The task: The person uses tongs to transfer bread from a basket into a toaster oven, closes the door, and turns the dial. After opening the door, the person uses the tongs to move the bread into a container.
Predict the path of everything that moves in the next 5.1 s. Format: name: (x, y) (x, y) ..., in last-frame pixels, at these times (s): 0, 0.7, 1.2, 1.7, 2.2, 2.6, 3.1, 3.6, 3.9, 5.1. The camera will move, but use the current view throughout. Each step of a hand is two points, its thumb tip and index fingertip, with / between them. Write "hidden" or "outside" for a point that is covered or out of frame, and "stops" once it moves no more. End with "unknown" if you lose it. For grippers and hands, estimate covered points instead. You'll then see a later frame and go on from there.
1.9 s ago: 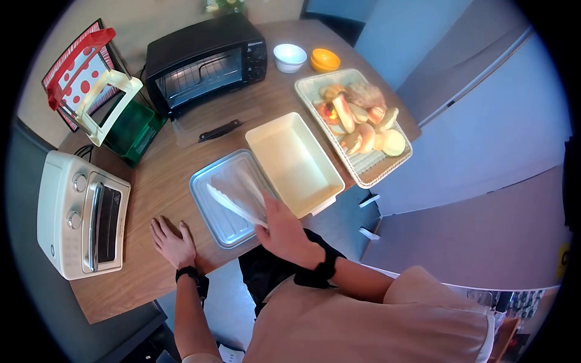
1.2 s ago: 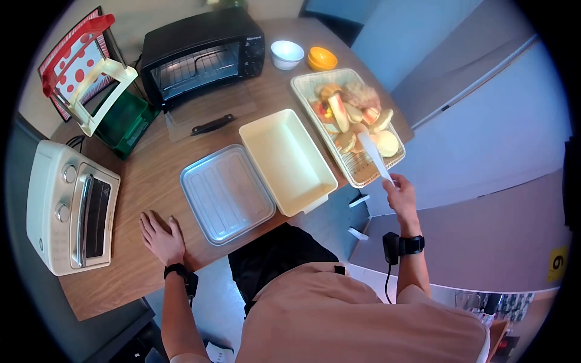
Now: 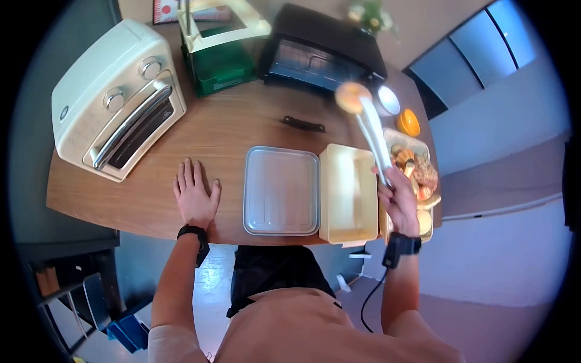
white tongs: (374, 136) (308, 63) (320, 60) (304, 59) (305, 71) (412, 179) (432, 237) (430, 236) (426, 243) (442, 227)
small round bun: (351, 97) (290, 59) (299, 52) (294, 47) stops
round pale bread slice: (424, 221) (424, 221) (424, 221) (424, 221) (424, 221) (424, 221) (424, 221) (424, 220) (424, 219) (433, 200)
right hand: (390, 167)/(381, 164) (316, 68)/(311, 71) (327, 73)/(334, 76) (307, 68)/(322, 66) (312, 87)/(326, 85) (417, 208)/(426, 196) (434, 255)/(438, 253) (434, 252)/(438, 250) (430, 261)/(440, 251) (443, 255)/(450, 245)

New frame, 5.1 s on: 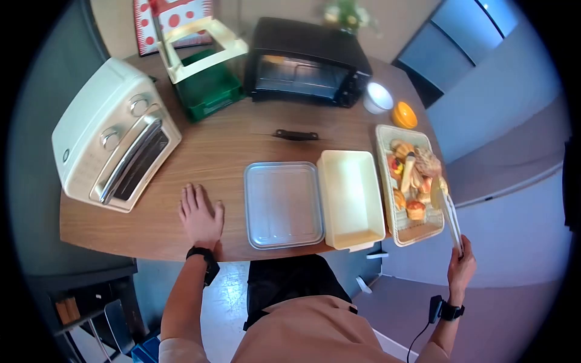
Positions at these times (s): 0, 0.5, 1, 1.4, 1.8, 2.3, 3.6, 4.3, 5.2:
white tongs: (451, 218) (328, 103) (287, 76) (299, 85) (295, 80) (326, 80) (438, 188) (442, 223) (441, 225)
round pale bread slice: (438, 192) (297, 83) (265, 69) (270, 72) (270, 70) (300, 69) (302, 58) stops
oblong bread slice: (436, 193) (436, 193) (436, 193) (436, 193) (436, 193) (436, 193) (436, 193) (441, 192) (417, 178)
right hand: (456, 247)/(462, 235) (358, 125)/(353, 107) (314, 88)/(307, 74) (321, 100)/(324, 79) (308, 91)/(319, 79) (337, 94)/(346, 85) (437, 214)/(437, 214) (441, 242)/(451, 235) (451, 240)/(457, 223)

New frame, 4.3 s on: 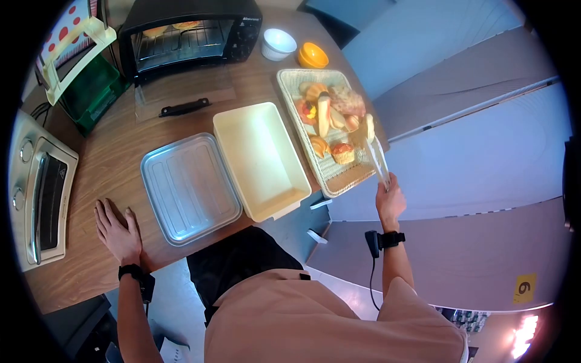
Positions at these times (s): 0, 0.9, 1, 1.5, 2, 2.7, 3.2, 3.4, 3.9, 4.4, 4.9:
white tongs: (378, 162) (376, 164) (375, 163) (398, 159) (239, 70) (216, 34) (210, 34) (208, 35) (204, 39) (361, 107) (367, 142)
oblong bread slice: (369, 129) (337, 119) stops
striped oval bread roll: (338, 120) (338, 120) (354, 143) (371, 124) (217, 56) (212, 32) stops
right hand: (381, 182)/(391, 172) (392, 178)/(395, 159) (389, 176)/(391, 158) (414, 180)/(415, 166) (265, 77)/(273, 70) (228, 38)/(238, 38) (214, 42)/(233, 35) (214, 43)/(233, 36) (211, 50)/(229, 43) (368, 125)/(372, 117) (378, 161)/(380, 160)

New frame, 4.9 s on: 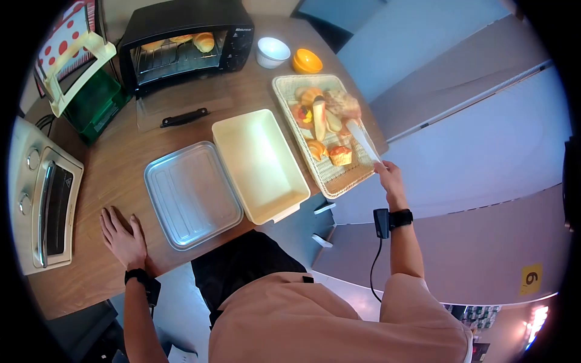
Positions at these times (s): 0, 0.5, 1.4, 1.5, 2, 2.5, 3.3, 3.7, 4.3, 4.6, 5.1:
white tongs: (364, 142) (373, 157) (308, 114) (261, 99) (183, 60) (166, 67) (167, 64) (172, 78) (368, 143) (357, 142) (371, 150)
large ridged bread loaf: (348, 111) (355, 136) (269, 79) (226, 71) (167, 49) (151, 55) stops
right hand: (375, 161)/(378, 160) (384, 177)/(380, 177) (337, 136)/(328, 137) (293, 118)/(284, 123) (197, 61)/(197, 65) (180, 66)/(177, 72) (176, 75)/(190, 67) (186, 94)/(200, 81) (376, 162)/(386, 149) (368, 161)/(376, 146) (388, 167)/(384, 166)

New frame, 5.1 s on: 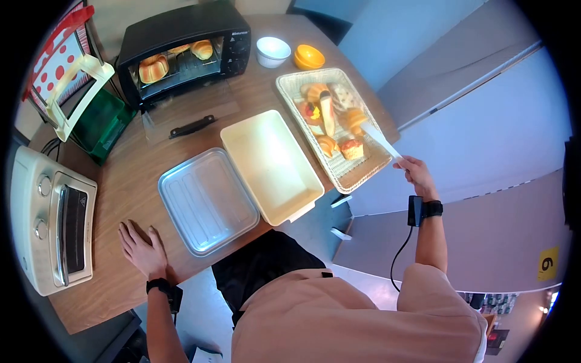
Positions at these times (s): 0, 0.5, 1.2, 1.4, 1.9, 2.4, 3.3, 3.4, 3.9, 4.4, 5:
white tongs: (381, 142) (342, 118) (209, 62) (212, 62) (213, 63) (203, 68) (356, 154) (353, 155) (352, 150) stops
golden croissant: (355, 120) (301, 84) (175, 60) stops
right hand: (399, 158)/(396, 156) (368, 138)/(361, 134) (223, 62)/(226, 67) (226, 62)/(230, 63) (228, 65)/(230, 69) (214, 78)/(224, 63) (371, 172)/(376, 167) (366, 176)/(373, 167) (362, 173)/(375, 161) (226, 119)/(218, 117) (189, 104)/(189, 114)

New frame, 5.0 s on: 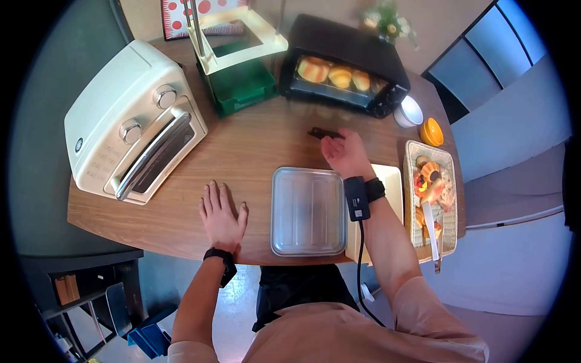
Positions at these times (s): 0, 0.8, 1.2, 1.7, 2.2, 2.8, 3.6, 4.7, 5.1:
black toaster oven's glass door: (329, 122) (338, 81) stops
right hand: (341, 124)/(333, 131) (338, 86)/(347, 72) (374, 115)/(379, 113) (379, 110)/(380, 112) (381, 109)/(379, 112) (384, 109)/(379, 109) (440, 216)/(442, 210) (432, 244)/(438, 247) (433, 243)/(440, 246)

